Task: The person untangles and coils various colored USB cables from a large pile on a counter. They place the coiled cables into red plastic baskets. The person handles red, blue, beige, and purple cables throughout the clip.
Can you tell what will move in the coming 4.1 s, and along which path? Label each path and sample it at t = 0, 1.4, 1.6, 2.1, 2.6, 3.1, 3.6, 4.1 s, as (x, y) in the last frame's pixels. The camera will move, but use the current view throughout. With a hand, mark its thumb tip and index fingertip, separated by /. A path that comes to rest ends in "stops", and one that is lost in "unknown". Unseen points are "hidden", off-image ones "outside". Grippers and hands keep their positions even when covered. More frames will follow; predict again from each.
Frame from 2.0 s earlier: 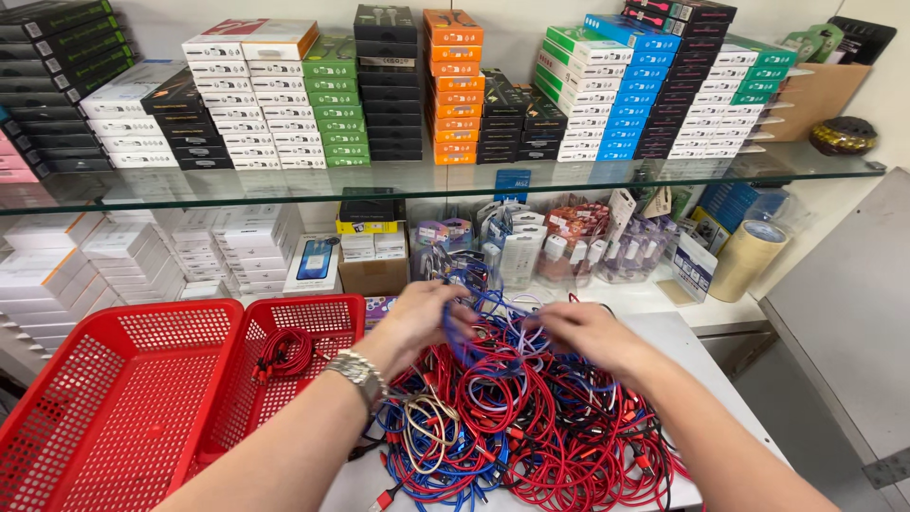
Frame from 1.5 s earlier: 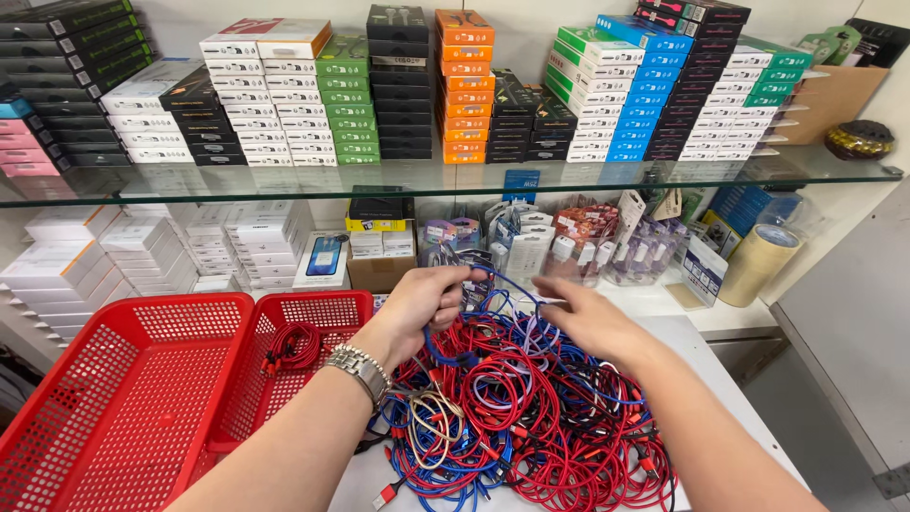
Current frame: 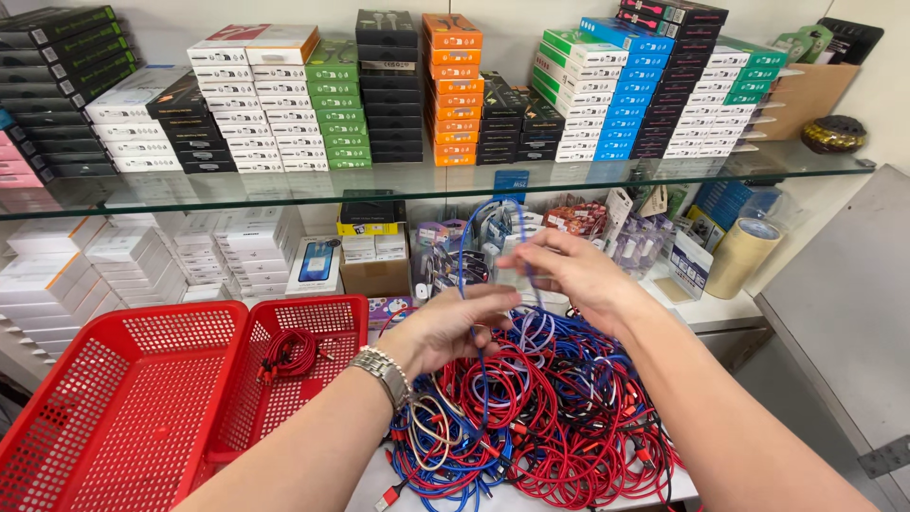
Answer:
blue braided USB cable: (483, 270) (512, 291) (520, 275) (520, 287) (615, 310) (499, 288) (481, 275) (459, 263)
left hand: (517, 298)/(520, 303) (527, 305)/(532, 311) (486, 277)/(492, 286) (514, 292)/(515, 301) (444, 254)/(460, 273) (485, 258)/(490, 289) (475, 263)/(484, 287) (440, 211)/(460, 229)
right hand: (523, 249)/(515, 259) (544, 263)/(542, 268) (607, 239)/(605, 246) (562, 260)/(558, 271) (715, 339)/(710, 351) (505, 274)/(505, 251) (533, 245)/(530, 213) (555, 250)/(560, 240)

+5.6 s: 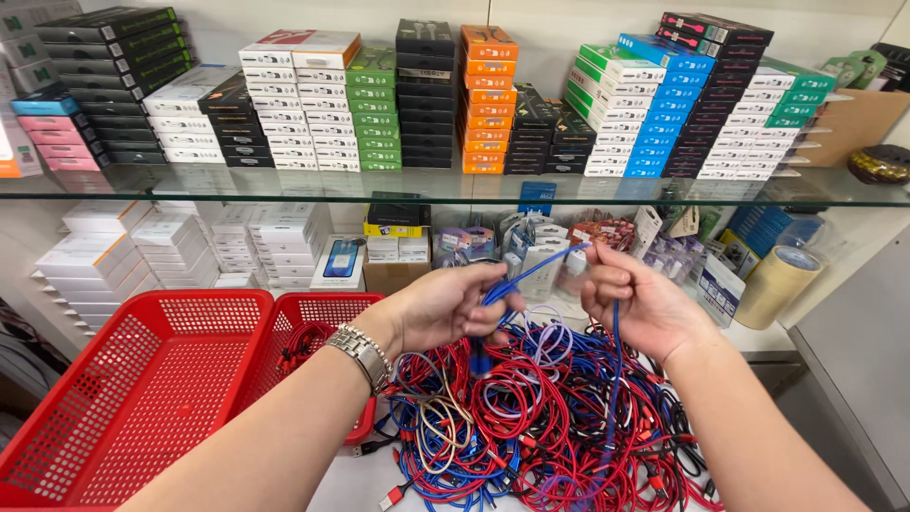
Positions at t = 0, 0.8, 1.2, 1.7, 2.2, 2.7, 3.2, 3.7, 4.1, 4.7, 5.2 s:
blue braided USB cable: (523, 282) (483, 298) (424, 270) (386, 266) (476, 271) (472, 310) (499, 299) (488, 292) (474, 269) (419, 276) (395, 271)
left hand: (501, 268)/(518, 308) (477, 266)/(487, 289) (385, 189)/(400, 188) (405, 278)/(392, 282) (457, 214)/(464, 233) (481, 272)/(484, 324) (482, 285)/(486, 292) (470, 301)/(467, 304) (457, 268)/(471, 276) (411, 280)/(414, 282) (394, 281)/(396, 276)
right hand: (598, 247)/(588, 259) (554, 279)/(545, 291) (491, 347)/(474, 355) (527, 354)/(514, 358) (531, 342)/(520, 349) (502, 309)/(502, 310) (521, 273)/(508, 280) (526, 268)/(522, 264) (507, 287)/(485, 264) (455, 293)/(447, 293) (423, 271)/(433, 266)

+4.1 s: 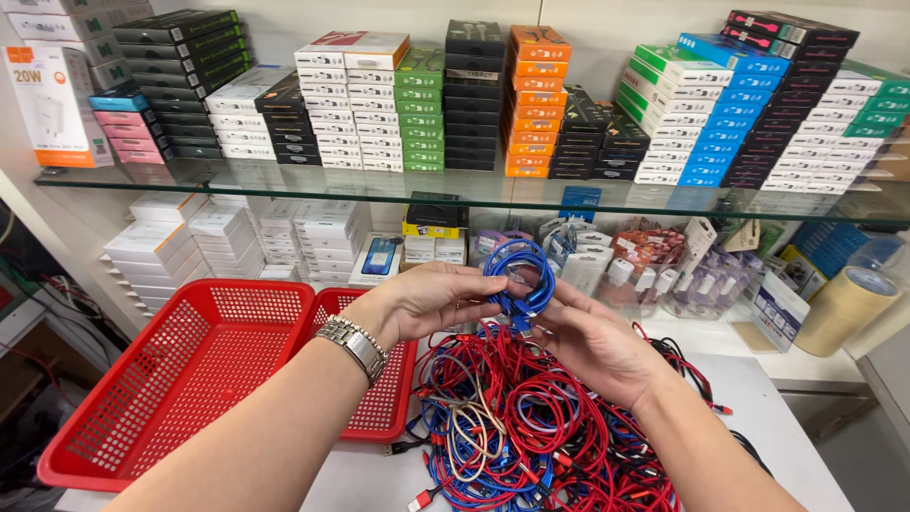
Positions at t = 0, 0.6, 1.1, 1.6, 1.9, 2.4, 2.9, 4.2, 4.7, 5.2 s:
blue braided USB cable: (519, 280) (460, 283) (437, 277) (380, 293) (290, 310) (226, 324) (211, 325) (250, 347) stops
beige braided USB cable: (476, 431) (476, 431) (476, 431) (476, 431) hidden hidden hidden (485, 440) (601, 317) (730, 308)
left hand: (498, 277)/(512, 286) (450, 286)/(453, 289) (433, 287)/(434, 281) (378, 294)/(382, 292) (280, 319)/(284, 317) (214, 339)/(218, 337) (216, 337)/(228, 333) (465, 305)/(477, 303) (553, 351)/(550, 354) (564, 328)/(553, 319)
right hand: (549, 299)/(526, 273) (494, 301)/(485, 301) (462, 278)/(471, 273) (412, 279)/(403, 269) (326, 299)/(321, 297) (259, 323)/(255, 323) (235, 323)/(237, 323) (495, 443)/(508, 439) (653, 202)/(631, 220) (857, 156)/(820, 170)

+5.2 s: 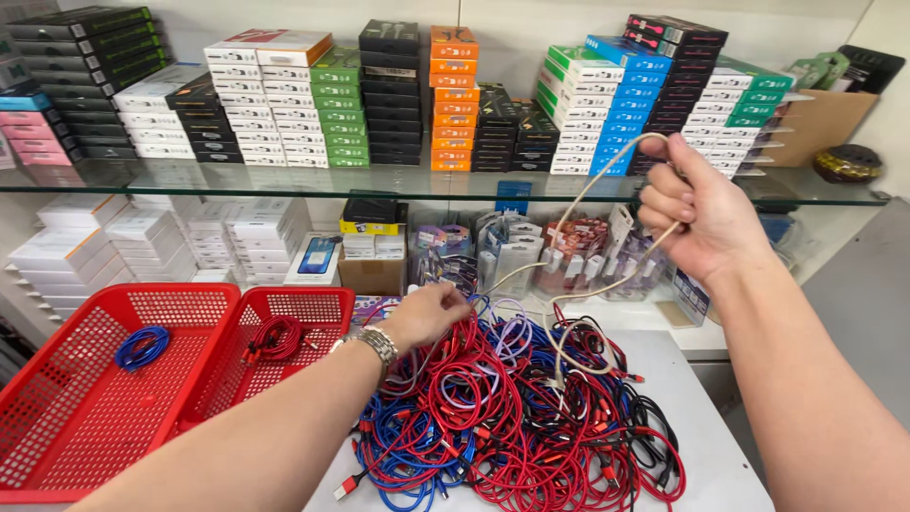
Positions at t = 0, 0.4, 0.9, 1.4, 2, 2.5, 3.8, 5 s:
beige braided USB cable: (586, 277) (600, 286) (500, 260) (532, 355) (596, 309) (586, 346) (609, 398) (544, 298)
left hand: (469, 310)/(462, 302) (476, 317)/(469, 310) (485, 183)/(496, 192) (493, 262)/(499, 278) (531, 281)/(536, 290) (530, 257)/(536, 276) (475, 236)/(496, 248) (504, 226)/(536, 247)
right hand: (673, 137)/(647, 151) (701, 167)/(674, 180) (464, 279)/(457, 283) (489, 300)/(486, 319) (662, 211)/(637, 207) (556, 293)/(553, 295) (503, 316)/(493, 337) (557, 273)/(539, 273)

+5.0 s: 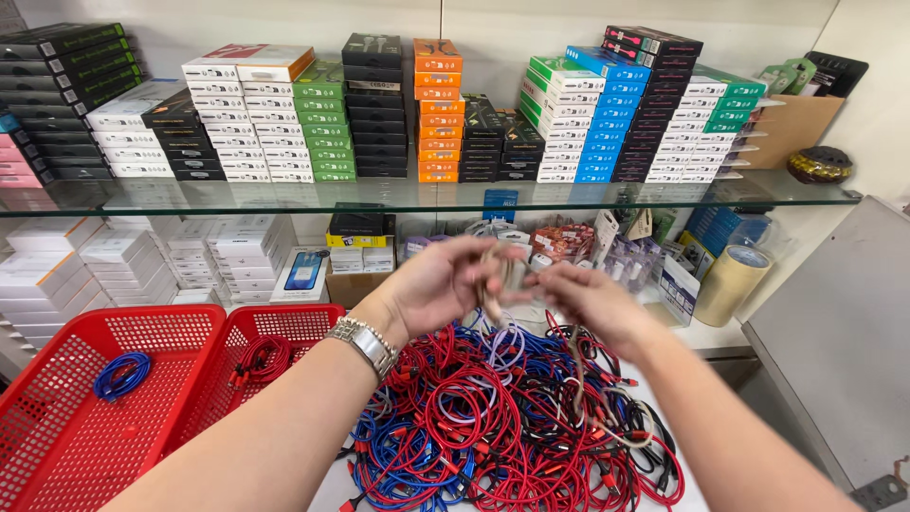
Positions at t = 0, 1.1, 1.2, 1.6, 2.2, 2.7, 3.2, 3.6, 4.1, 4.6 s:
beige braided USB cable: (533, 306) (453, 291) (442, 299) (487, 324) (458, 267) (474, 296) (493, 308) (489, 313) (491, 312) (499, 327)
left hand: (492, 236)/(524, 255) (417, 204)/(432, 198) (428, 209)/(441, 212) (486, 301)/(467, 337) (469, 261)/(473, 279) (473, 259)/(473, 277) (485, 295)/(488, 304) (478, 299)/(480, 301) (480, 302)/(478, 307) (489, 325)/(482, 330)
right hand: (544, 280)/(527, 280) (471, 399)/(456, 403) (465, 416)/(451, 427) (567, 285)/(567, 293) (450, 339)/(442, 357) (505, 280)/(497, 307) (512, 294)/(504, 315) (549, 297)/(551, 288) (514, 300)/(519, 295) (499, 279)/(508, 269)

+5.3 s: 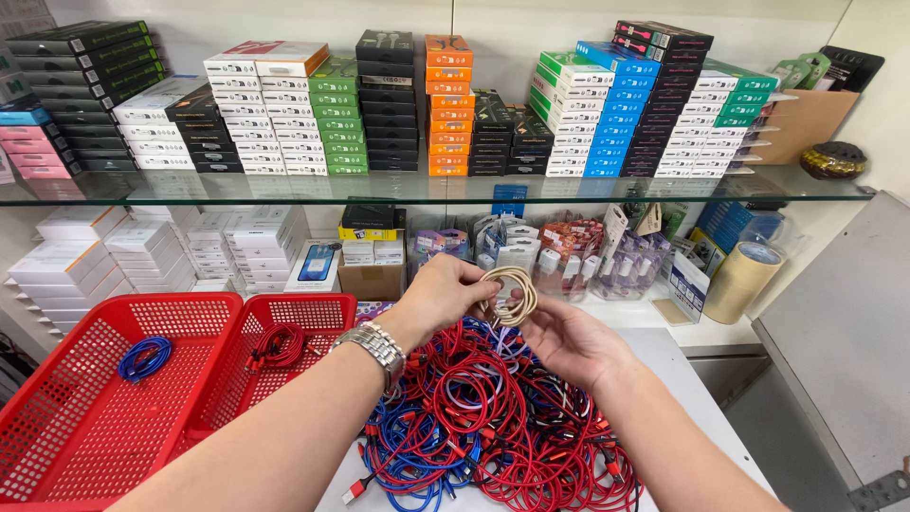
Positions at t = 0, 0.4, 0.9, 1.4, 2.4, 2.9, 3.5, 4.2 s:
beige braided USB cable: (508, 296) (509, 295) (492, 281) (525, 270) (521, 301) (446, 309) (223, 328) (33, 451)
left hand: (499, 286)/(499, 298) (492, 285)/(490, 285) (471, 275)/(466, 274) (512, 269)/(517, 271) (502, 299)/(513, 291) (429, 300)/(431, 285) (226, 318)/(228, 309) (17, 464)/(26, 459)
right hand: (533, 292)/(522, 292) (498, 310)/(493, 307) (515, 306)/(520, 284) (533, 293)/(526, 291) (504, 299)/(511, 279) (458, 304)/(455, 296) (272, 324)/(274, 316) (105, 437)/(107, 430)

